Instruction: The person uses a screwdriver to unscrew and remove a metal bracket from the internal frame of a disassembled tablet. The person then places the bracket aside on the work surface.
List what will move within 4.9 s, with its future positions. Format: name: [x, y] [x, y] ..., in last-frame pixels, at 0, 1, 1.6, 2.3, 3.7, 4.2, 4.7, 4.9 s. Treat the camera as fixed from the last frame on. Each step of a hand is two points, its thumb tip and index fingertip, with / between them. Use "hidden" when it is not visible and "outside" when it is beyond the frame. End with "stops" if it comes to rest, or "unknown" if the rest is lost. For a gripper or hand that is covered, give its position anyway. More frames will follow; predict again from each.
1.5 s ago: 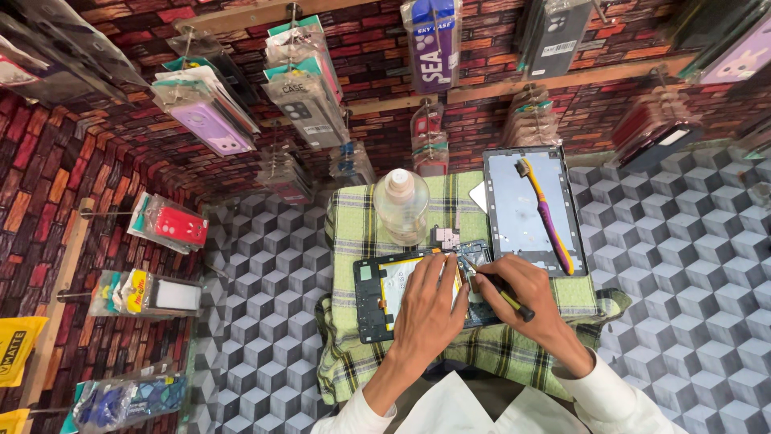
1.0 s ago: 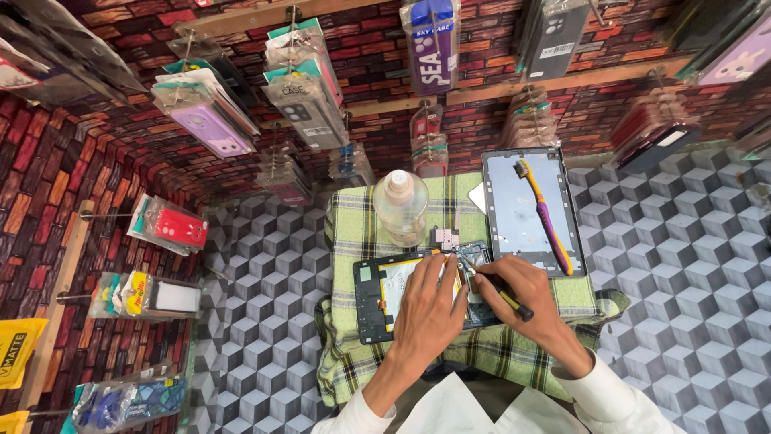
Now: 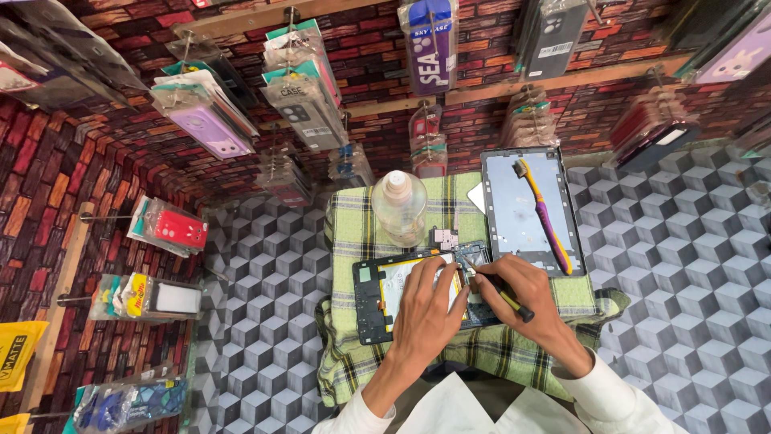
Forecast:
green and black screwdriver: [505, 295] [503, 296] [498, 297] [490, 277] [483, 307] [481, 310] [483, 302] [484, 298]
left hand: [464, 293]/[453, 264] [463, 291]/[450, 255] [463, 292]/[449, 257] stops
right hand: [482, 280]/[480, 267] [480, 281]/[480, 272] [476, 283]/[477, 273] [471, 268]/[479, 269] [465, 294]/[458, 272] [467, 298]/[455, 267] [464, 291]/[459, 271] [465, 287]/[460, 270]

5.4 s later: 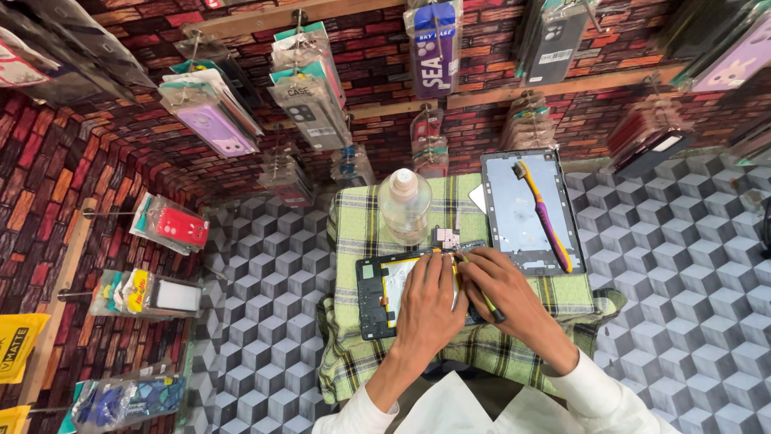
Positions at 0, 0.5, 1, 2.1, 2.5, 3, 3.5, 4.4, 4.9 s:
green and black screwdriver: [484, 295] [484, 300] [485, 299] [481, 299] [482, 299] [482, 301] [504, 291] [487, 254] [481, 257]
right hand: [468, 285]/[462, 266] [473, 294]/[461, 267] [469, 288]/[463, 266] [464, 288]/[460, 265] [462, 290]/[458, 264] [462, 290]/[457, 266] [482, 270]/[479, 257] [484, 252]/[465, 230] [476, 245]/[467, 236]

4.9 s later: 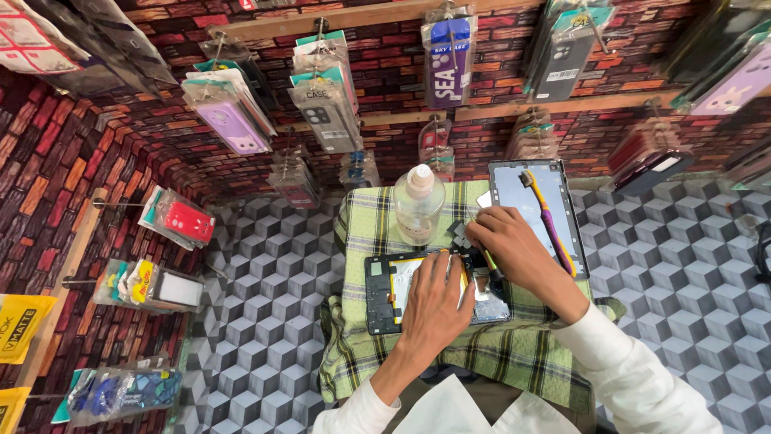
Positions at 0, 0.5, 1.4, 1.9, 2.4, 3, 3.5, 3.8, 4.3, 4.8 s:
green and black screwdriver: [488, 258] [496, 279] [498, 284] [509, 278] [498, 304] [500, 305] [502, 305] [499, 308] [497, 318] [499, 315]
small metal bracket: [461, 233] [478, 241] [477, 246] [477, 243] [476, 255] stops
left hand: [472, 287]/[455, 258] [468, 288]/[454, 257] [467, 288]/[460, 255] [470, 287]/[462, 257] [465, 294]/[452, 251] [459, 287]/[453, 253] [461, 282]/[458, 257] [461, 282]/[458, 259] [457, 284]/[460, 261] [462, 284]/[463, 272]
right hand: [483, 247]/[475, 237] [500, 267]/[485, 255] [490, 279]/[489, 271] [496, 266]/[493, 255] [481, 293]/[480, 281] [487, 300]/[480, 283] [486, 298]/[485, 286] [484, 300]/[482, 289] [497, 317]/[480, 297] [496, 319]/[478, 296]

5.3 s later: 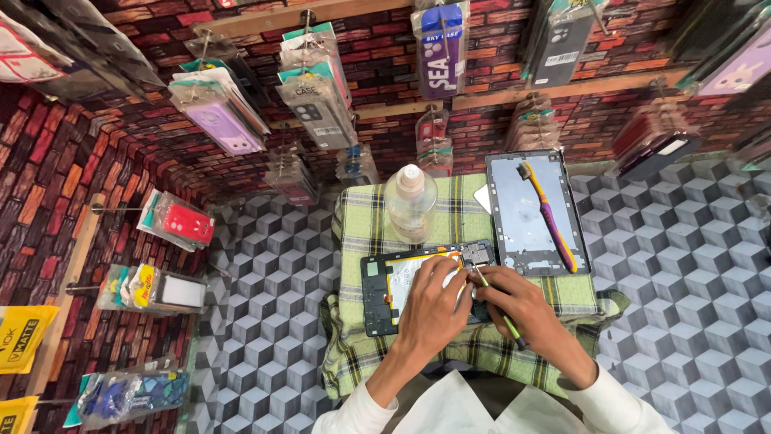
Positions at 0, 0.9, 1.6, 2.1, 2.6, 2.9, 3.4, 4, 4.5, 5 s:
green and black screwdriver: [502, 315] [501, 317] [504, 301] [498, 302] [498, 302] [514, 297] [507, 299] [613, 270] [588, 257] [574, 252]
left hand: [468, 289]/[465, 272] [461, 291]/[466, 265] [467, 289]/[468, 264] stops
right hand: [491, 310]/[481, 293] [490, 314]/[483, 298] [494, 299]/[485, 275] [497, 301]/[485, 278] [498, 301]/[483, 276] [510, 298]/[492, 271] [506, 299]/[486, 268] [580, 252]/[563, 244] [569, 249]/[547, 248] [540, 246]/[537, 239]

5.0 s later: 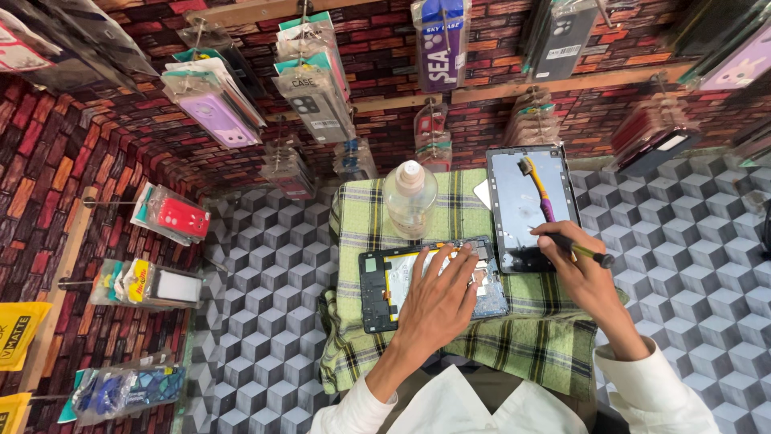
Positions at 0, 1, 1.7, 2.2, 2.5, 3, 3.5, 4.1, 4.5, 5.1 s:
green and black screwdriver: [573, 246] [557, 245] [561, 262] [542, 272] [537, 274] [533, 275] [536, 277] [531, 279] stops
left hand: [473, 286]/[472, 257] [473, 286]/[473, 258] [477, 287]/[473, 255] [474, 286]/[472, 262] [473, 286]/[474, 270] [468, 285]/[472, 273] stops
right hand: [539, 239]/[536, 233] [527, 246]/[535, 235] [525, 265]/[530, 254] [508, 277]/[513, 271] [503, 281]/[509, 274] [499, 280]/[503, 275] [502, 281]/[506, 278] [497, 284]/[501, 279] stops

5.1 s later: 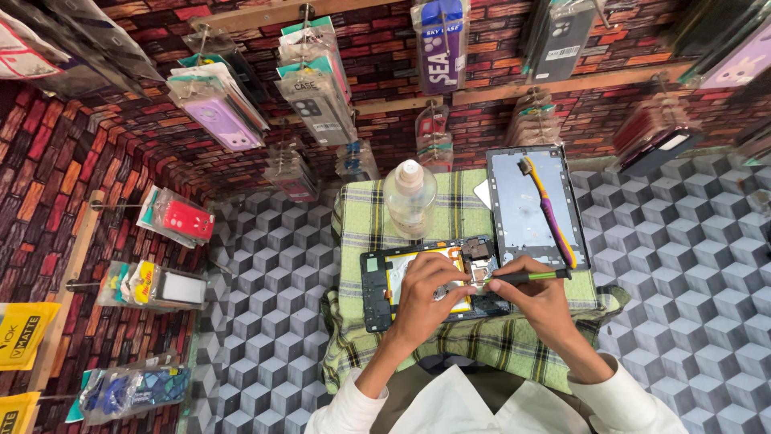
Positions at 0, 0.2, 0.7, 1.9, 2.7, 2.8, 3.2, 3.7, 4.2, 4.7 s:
green and black screwdriver: [528, 277] [528, 276] [556, 256] [541, 235] [530, 234] [528, 236] [527, 234] [522, 234] [502, 249] [508, 247]
left hand: [471, 293]/[467, 277] [476, 296]/[467, 268] [479, 290]/[474, 258] [482, 292]/[482, 260] [481, 291]/[479, 257] [481, 291]/[479, 258] [481, 292]/[479, 258] [481, 293]/[479, 259] [479, 294]/[477, 270] [481, 291]/[468, 253]
right hand: [495, 284]/[497, 282] [496, 283]/[500, 279] [528, 260]/[530, 255] [520, 246]/[542, 237] [514, 248]/[531, 208] [510, 249]/[539, 205] [511, 248]/[549, 208] [506, 251]/[539, 211] [497, 258]/[513, 236] [499, 254]/[520, 229]

